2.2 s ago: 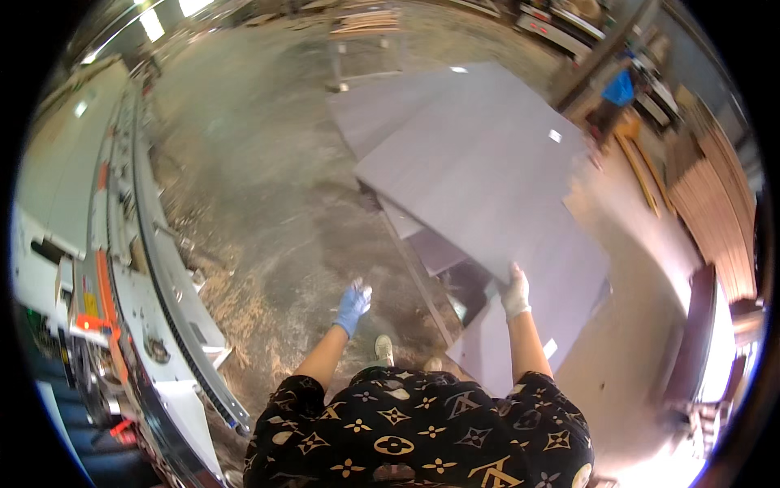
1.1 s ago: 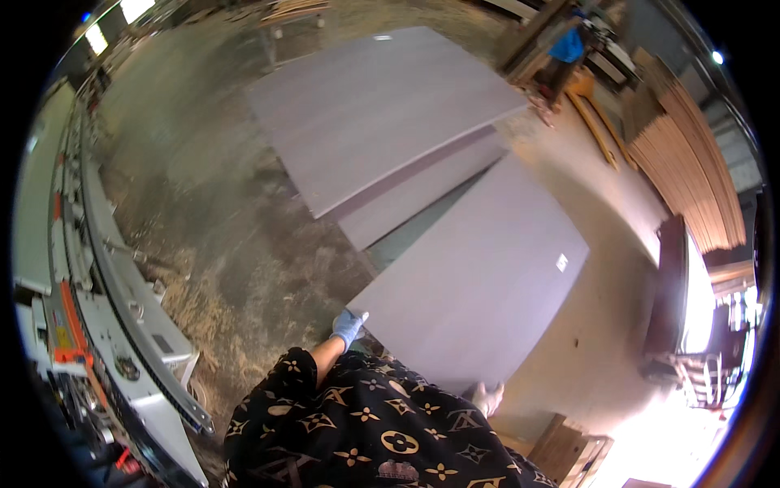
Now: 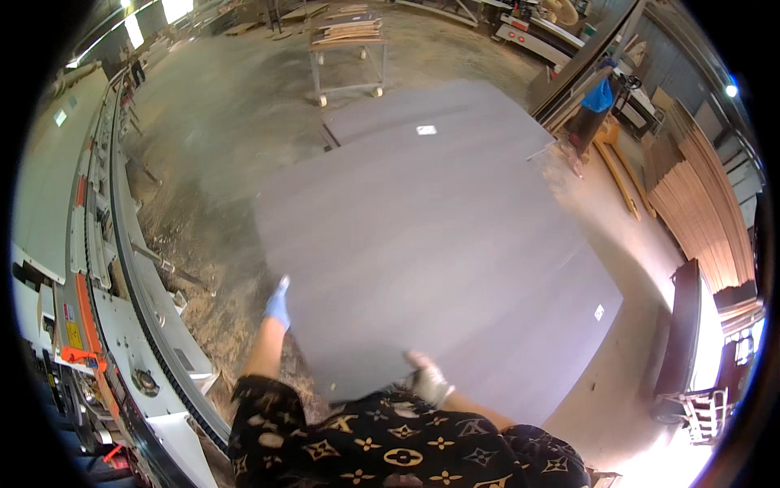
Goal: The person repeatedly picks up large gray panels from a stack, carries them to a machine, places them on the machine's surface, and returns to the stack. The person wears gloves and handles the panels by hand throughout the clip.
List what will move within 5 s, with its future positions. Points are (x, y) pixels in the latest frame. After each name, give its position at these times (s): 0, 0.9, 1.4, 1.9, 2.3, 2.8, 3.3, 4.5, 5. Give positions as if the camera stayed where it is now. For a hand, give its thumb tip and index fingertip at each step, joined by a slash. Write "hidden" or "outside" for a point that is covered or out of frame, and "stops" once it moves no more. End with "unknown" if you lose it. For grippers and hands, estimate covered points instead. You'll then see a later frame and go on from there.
large gray panel: (414, 250) outside outside outside outside (203, 478) (142, 273) stops
large gray panel: (457, 104) (457, 104) (457, 104) (457, 104) (457, 104) (457, 104) (457, 104) (413, 154) (433, 172)
left hand: (287, 278)/(298, 284) outside outside outside outside/(359, 480) (303, 464)/(300, 449) (326, 484)/(328, 479) (308, 411)/(309, 408) (296, 392)/(302, 385)
right hand: (411, 354)/(401, 356) (372, 365)/(356, 367) (294, 413)/(295, 414) (271, 394)/(276, 394) (251, 371)/(257, 373) (214, 347)/(220, 356) (368, 356)/(367, 364) (425, 219)/(424, 223) (455, 235)/(453, 235)

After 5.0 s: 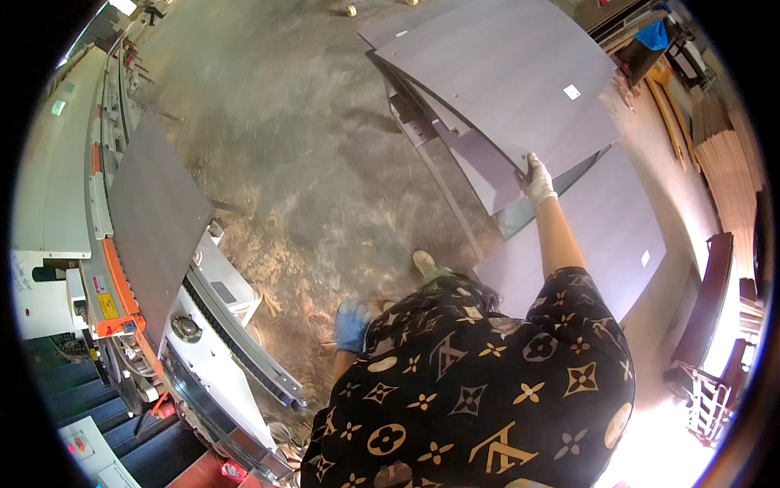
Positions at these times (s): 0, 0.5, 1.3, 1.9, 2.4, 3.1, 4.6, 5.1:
large gray panel: (506, 79) (499, 171) (378, 196) (253, 360) (237, 420) (221, 397) (93, 226) (93, 226)
large gray panel: (388, 33) (388, 33) (388, 33) (388, 33) (388, 33) (388, 33) (480, 48) (503, 130)
left hand: (348, 318)/(354, 308) (363, 211)/(336, 191) (310, 324)/(311, 322) (304, 435)/(310, 436) (317, 446)/(307, 471) (345, 418)/(345, 399) (320, 366)/(325, 356) (357, 222)/(341, 208)
right hand: (523, 149)/(520, 149) (542, 283)/(532, 281) (529, 191)/(516, 193) (315, 245)/(319, 246) (311, 356)/(312, 357) (304, 369)/(310, 368) (470, 118)/(465, 119) (544, 268)/(535, 271)

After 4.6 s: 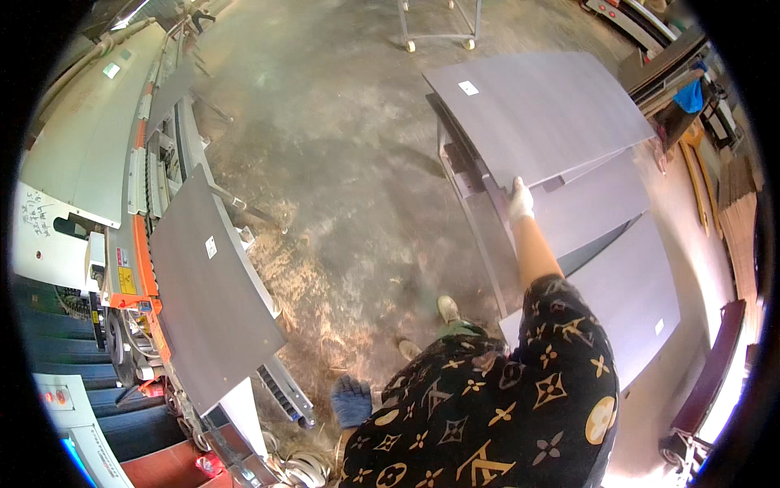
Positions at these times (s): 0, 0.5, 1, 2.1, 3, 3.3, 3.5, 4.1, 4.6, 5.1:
large gray panel: (628, 287) (628, 287) (628, 287) (628, 287) (628, 287) (628, 287) (628, 287) (628, 287) (628, 287) (600, 332)
large gray panel: (536, 112) (549, 198) (538, 225) (332, 447) outside (271, 484) (264, 473) (279, 459) (249, 394) (249, 394)
left hand: (331, 386)/(339, 378) (399, 260)/(386, 244) (446, 236)/(439, 247) (330, 463)/(336, 457) (363, 485)/(355, 481) (364, 486)/(358, 473) outside/(356, 472) (341, 476)/(344, 458) (319, 452)/(324, 441) (419, 384)/(419, 373)
right hand: (518, 179)/(512, 179) (562, 330)/(553, 332) (599, 314)/(590, 314) (421, 312)/(422, 313) (339, 418)/(342, 411) (339, 418)/(344, 416) (339, 415)/(348, 412) (322, 415)/(328, 403) (391, 381)/(390, 381) (576, 406)/(571, 412)

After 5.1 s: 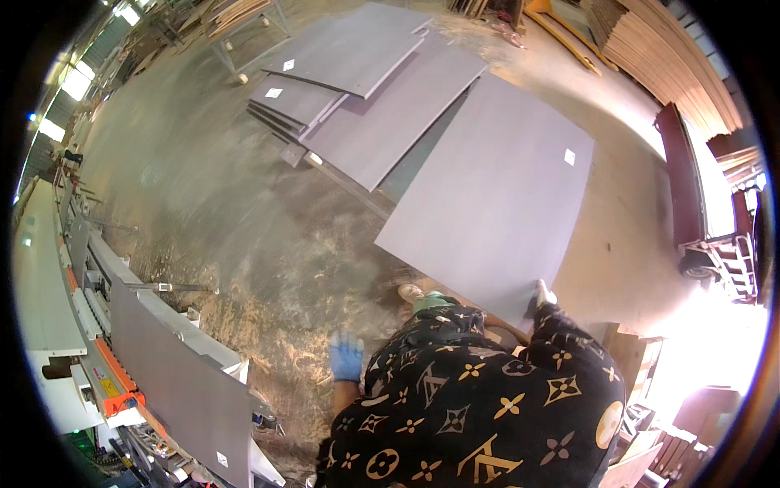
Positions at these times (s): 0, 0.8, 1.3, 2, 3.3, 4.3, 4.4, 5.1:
large gray panel: (494, 195) (446, 290) (380, 344) (267, 437) (237, 413) (104, 308) stops
small gray panel with holes: (347, 51) (347, 51) (347, 51) (347, 51) (347, 51) (347, 51) (347, 51) (349, 76)
left hand: (347, 339)/(344, 330) (367, 321)/(369, 323) (340, 408)/(348, 402) outside/(389, 480) (345, 467)/(327, 468) (322, 399)/(324, 391) (316, 382)/(319, 375) (298, 290)/(303, 286)
right hand: (537, 280)/(540, 290) (533, 292)/(512, 290) (532, 246)/(513, 250) (258, 304)/(260, 318) (245, 374)/(257, 365) (359, 160)/(358, 170) (375, 126)/(372, 136) (370, 123)/(374, 127)

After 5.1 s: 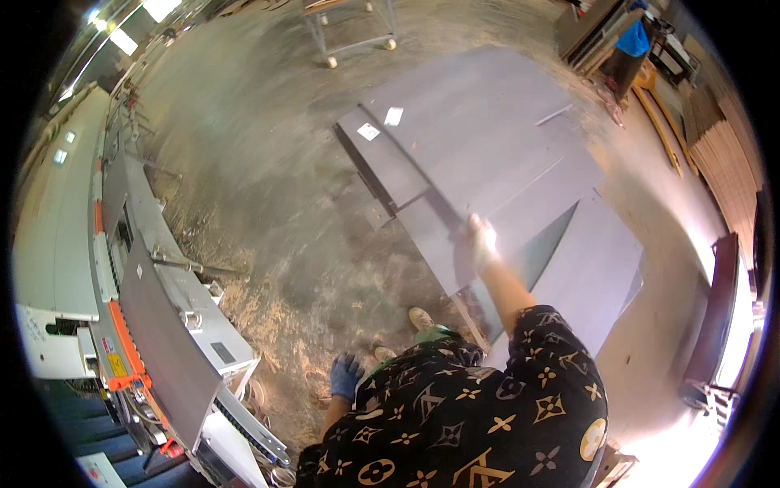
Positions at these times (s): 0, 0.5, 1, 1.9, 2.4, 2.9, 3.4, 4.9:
small gray panel with holes: (469, 152) (469, 236) (336, 267) (205, 413) (200, 415) (192, 400) (176, 385) (116, 309)
narrow gray panel: (390, 159) (390, 159) hidden hidden hidden hidden hidden (372, 249)
left hand: (341, 358)/(346, 353) (380, 244)/(386, 244) (315, 343)/(319, 337) (239, 461)/(231, 476) (229, 459)/(227, 472) (225, 427)/(228, 427) (208, 420)/(208, 407) (292, 330)/(302, 322)
right hand: (472, 216)/(473, 216) (541, 300)/(525, 298) (490, 253)/(480, 260) (241, 333)/(249, 333) (231, 348)/(241, 347) (232, 355)/(240, 347) (205, 354)/(206, 358) (450, 253)/(431, 256)

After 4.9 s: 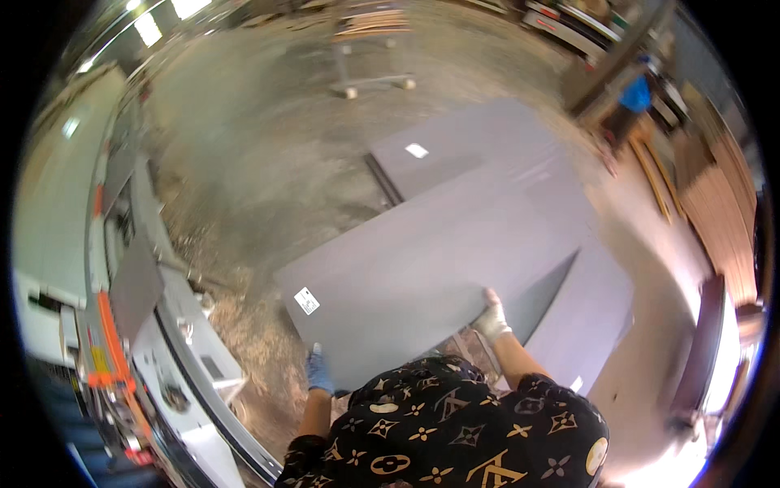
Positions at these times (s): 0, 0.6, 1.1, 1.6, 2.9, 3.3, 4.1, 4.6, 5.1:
narrow gray panel: (414, 274) (241, 447) outside outside (158, 439) (114, 347) stops
narrow gray panel: (457, 140) (457, 140) (457, 140) (457, 140) (457, 140) (457, 140) (488, 195) (410, 275) (264, 424)
left hand: (316, 343)/(325, 336) outside outside outside (237, 486)/(239, 474) (254, 457)/(245, 458) (369, 337)/(364, 336) (339, 344)/(337, 349) outside
right hand: (487, 287)/(467, 289) (322, 351)/(318, 362) (228, 430)/(232, 429) (239, 465)/(247, 459) (217, 396)/(221, 384) (432, 256)/(423, 256) (456, 278)/(446, 287) (508, 269)/(486, 273) (343, 324)/(333, 331)

